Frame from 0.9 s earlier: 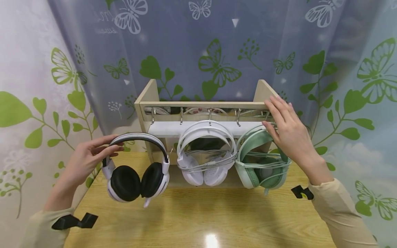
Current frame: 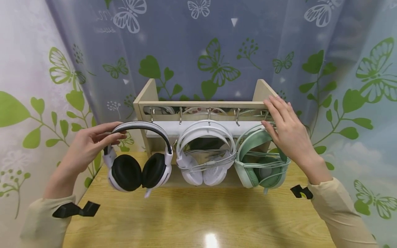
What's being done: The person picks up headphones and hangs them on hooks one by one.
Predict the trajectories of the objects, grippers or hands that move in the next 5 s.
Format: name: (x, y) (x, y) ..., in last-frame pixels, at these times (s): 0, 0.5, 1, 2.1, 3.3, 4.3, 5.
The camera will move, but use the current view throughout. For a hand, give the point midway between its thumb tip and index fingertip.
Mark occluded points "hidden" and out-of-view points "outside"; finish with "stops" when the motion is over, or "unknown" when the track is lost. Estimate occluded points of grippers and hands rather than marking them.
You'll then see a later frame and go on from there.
black and white headphones: (139, 160) (143, 154) (145, 153) stops
left hand: (126, 130) (130, 125) (134, 125) (135, 125) (128, 129) (121, 131) (120, 148)

